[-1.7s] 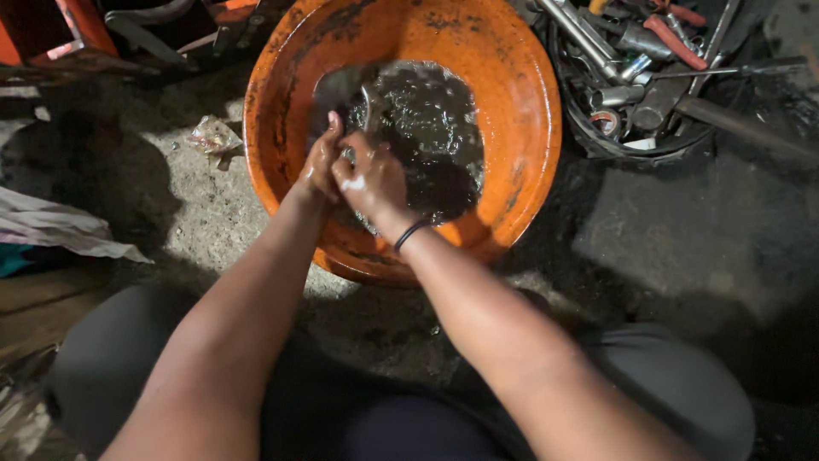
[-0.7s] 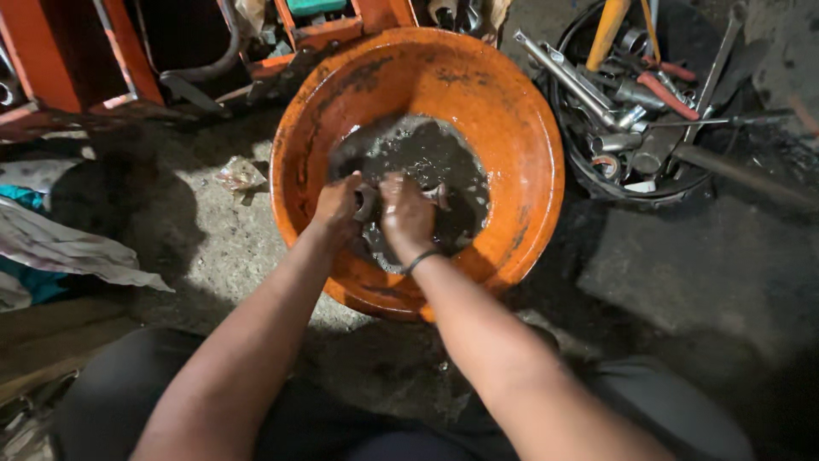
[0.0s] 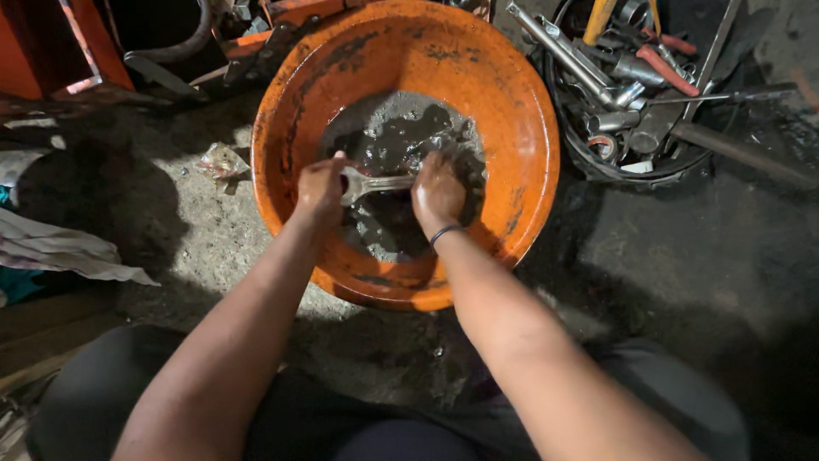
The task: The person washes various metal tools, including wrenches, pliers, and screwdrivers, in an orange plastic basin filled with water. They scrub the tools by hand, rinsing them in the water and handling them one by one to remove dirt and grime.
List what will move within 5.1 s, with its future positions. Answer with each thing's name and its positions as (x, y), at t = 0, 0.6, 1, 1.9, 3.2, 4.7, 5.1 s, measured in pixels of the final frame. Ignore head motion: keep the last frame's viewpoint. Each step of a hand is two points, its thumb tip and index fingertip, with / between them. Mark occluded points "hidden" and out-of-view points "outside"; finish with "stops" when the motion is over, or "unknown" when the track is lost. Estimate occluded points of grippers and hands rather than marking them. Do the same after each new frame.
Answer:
large silver open-end wrench: (386, 184) (376, 176) (369, 173) (370, 175) hidden (373, 180) (375, 184)
steel wool scrubber: hidden hidden hidden (440, 166) (334, 119) (456, 129) (441, 131)
left hand: (339, 155)/(357, 167) (330, 142)/(342, 153) (325, 140)/(332, 144) (313, 137)/(315, 152) (324, 133)/(345, 130) (316, 123)/(335, 116) (340, 141)/(348, 138)
right hand: (420, 162)/(428, 158) (402, 155)/(409, 150) (400, 157)/(407, 154) (440, 184)/(452, 163) (334, 135)/(339, 134) (443, 151)/(466, 129) (436, 175)/(444, 135)

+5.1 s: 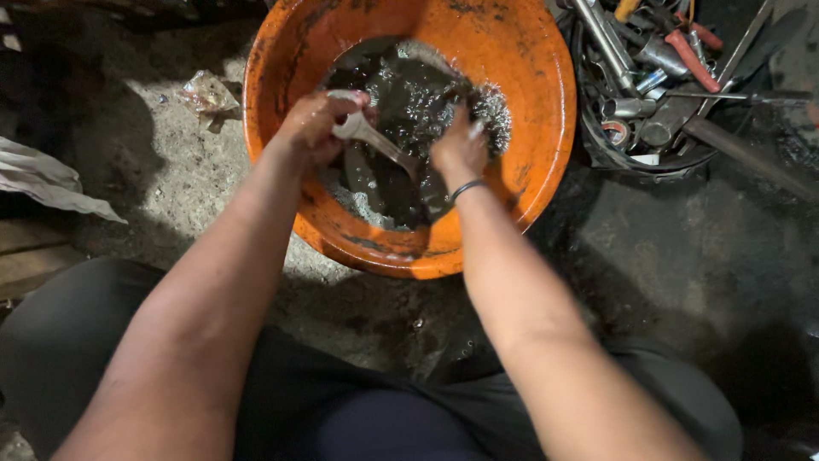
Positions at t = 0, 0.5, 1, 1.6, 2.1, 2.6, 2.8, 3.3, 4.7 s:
large silver open-end wrench: (385, 146) (382, 138) (368, 127) (399, 96) (395, 110) (384, 111) (385, 122) (408, 146) (369, 78)
steel wool scrubber: (459, 100) (346, 89) (357, 80) (421, 99) (455, 115) (441, 104) (434, 99) (414, 57) (438, 128)
left hand: (355, 93)/(362, 92) (301, 44)/(362, 76) (322, 25)/(375, 58) (367, 44)/(388, 41) (377, 62)/(376, 48) (368, 76)/(371, 57) (368, 80)/(368, 47) (398, 104)/(404, 50) (318, 53)/(325, 50)
right hand: (447, 146)/(461, 105) (341, 113)/(338, 89) (372, 83)/(371, 87) (413, 109)/(401, 91) (455, 121)/(462, 101) (444, 130)/(451, 130) (420, 109)/(420, 90) (409, 57)/(416, 40) (435, 95)/(422, 93)

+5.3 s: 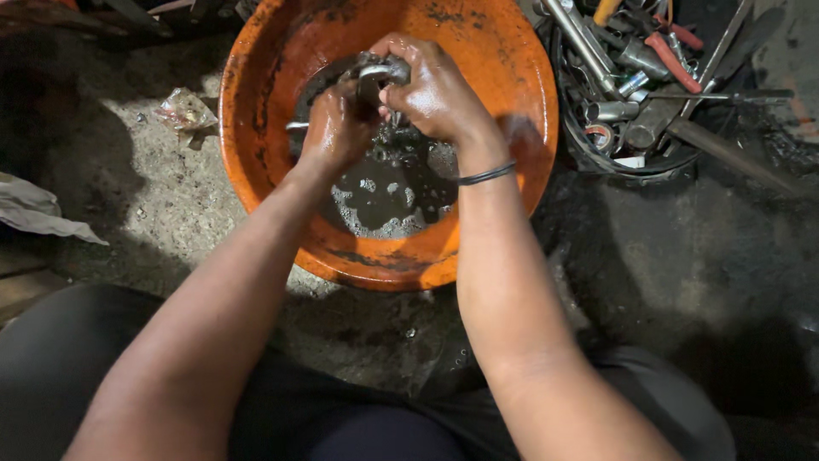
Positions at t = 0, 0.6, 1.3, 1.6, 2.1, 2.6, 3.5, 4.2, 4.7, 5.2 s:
large silver open-end wrench: (352, 100) (352, 115) (356, 120) (346, 134) (341, 144) (377, 129) (353, 105) outside outside hidden
steel wool scrubber: (388, 69) (438, 109) (422, 138) (416, 150) (345, 74) (424, 73) hidden (423, 113) stops
left hand: (384, 107)/(379, 95) (376, 119)/(365, 98) (375, 114)/(374, 116) (368, 116)/(372, 92) (367, 111)/(371, 97) (398, 113)/(396, 106) (333, 64)/(336, 55) (358, 165)/(329, 93) (353, 141)/(338, 87) (348, 153)/(355, 127)
right hand: (382, 94)/(377, 64) (447, 86)/(441, 85) (414, 137)/(418, 137) (413, 148)/(422, 140) (371, 88)/(355, 50) (426, 68)/(420, 77) (381, 151)/(381, 149) outside outside (417, 166)/(406, 127)

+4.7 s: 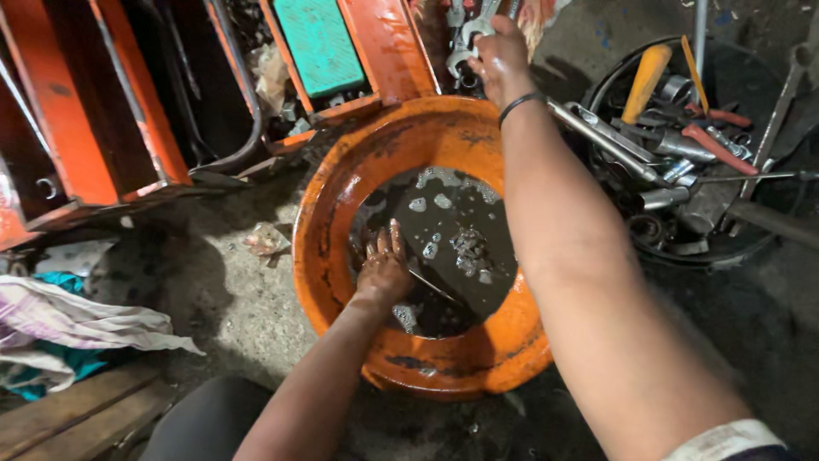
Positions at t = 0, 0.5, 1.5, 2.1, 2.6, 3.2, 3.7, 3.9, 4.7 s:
green-handled screwdriver: (425, 280) (425, 280) hidden (441, 263) (410, 247) (401, 230) (418, 216) (409, 227) (366, 230)
steel wool scrubber: (468, 247) (468, 247) (467, 243) (465, 252) (464, 259) (392, 264) (413, 257) (420, 255) (446, 246)
left hand: (403, 261)/(388, 218) (399, 271)/(404, 247) (454, 291)/(440, 270) (435, 281)/(433, 285) (409, 270)/(410, 257) (381, 240)/(395, 247) (409, 239)/(429, 243) (392, 231)/(412, 246) (405, 236)/(401, 235)
right hand: (477, 36)/(486, 12) (463, 276)/(450, 242) (450, 227)/(462, 214) (502, 216)/(508, 208) (460, 262)/(467, 252) (385, 255)/(396, 258) (429, 241)/(428, 241) (403, 258)/(408, 250) (435, 244)/(436, 243)

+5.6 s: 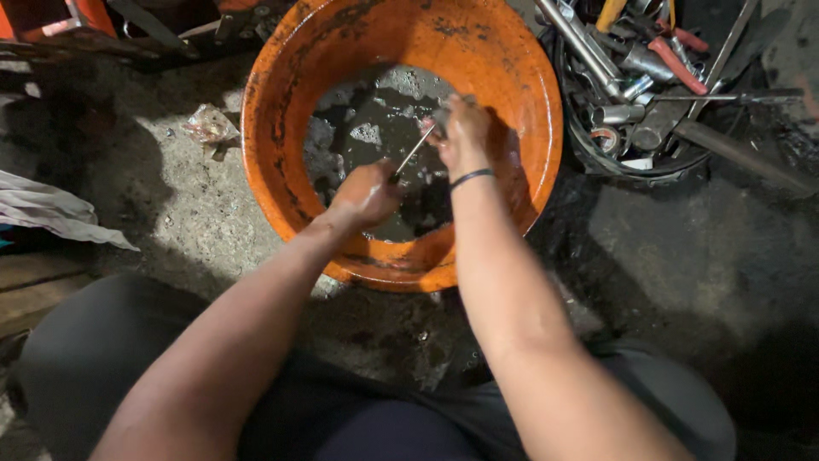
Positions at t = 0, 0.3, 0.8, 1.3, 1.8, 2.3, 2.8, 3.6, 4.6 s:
green-handled screwdriver: (403, 165) (363, 129) (432, 54) outside outside hidden hidden hidden hidden
slim dark metal socket spanner: hidden hidden hidden hidden hidden hidden (378, 160) (433, 133) (383, 136)
steel wool scrubber: (440, 123) (427, 134) (430, 134) (432, 135) (432, 135) (432, 135) (434, 155) (446, 101) hidden
left hand: (399, 186)/(392, 169) (380, 150)/(367, 141) (391, 129)/(377, 111) (367, 141)/(354, 113) (374, 161)/(364, 122) (356, 162)/(363, 132) (347, 149)/(341, 162) (412, 156)/(414, 181) (374, 154)/(379, 168)
right hand: (455, 98)/(452, 103) (424, 133)/(438, 130) (419, 96)/(415, 91) outside outside (425, 168)/(421, 139) (444, 169)/(450, 141) (483, 69)/(457, 82) (444, 138)/(463, 118)

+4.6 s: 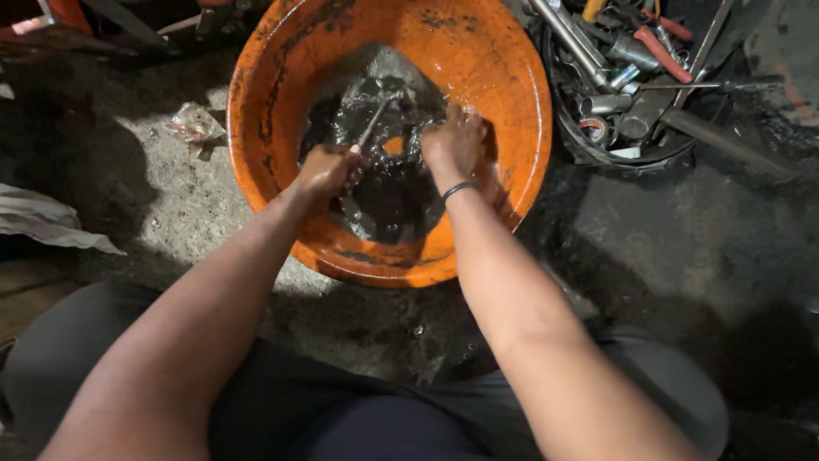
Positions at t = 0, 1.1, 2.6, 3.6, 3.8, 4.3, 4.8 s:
slim dark metal socket spanner: (367, 133) (387, 138) (360, 105) (321, 94) (322, 105) (320, 106) hidden
steel wool scrubber: hidden (451, 132) (389, 161) (439, 162) stops
left hand: (358, 152)/(364, 166) (369, 162)/(373, 181) (357, 122)/(353, 111) (312, 74)/(309, 73) (325, 96)/(320, 96) (335, 105)/(327, 95) (351, 171)/(336, 118)
right hand: (430, 134)/(448, 113) (472, 87)/(471, 91) (379, 129)/(374, 144) (389, 120)/(386, 121) (389, 124)/(380, 129) (360, 162)/(362, 150) outside

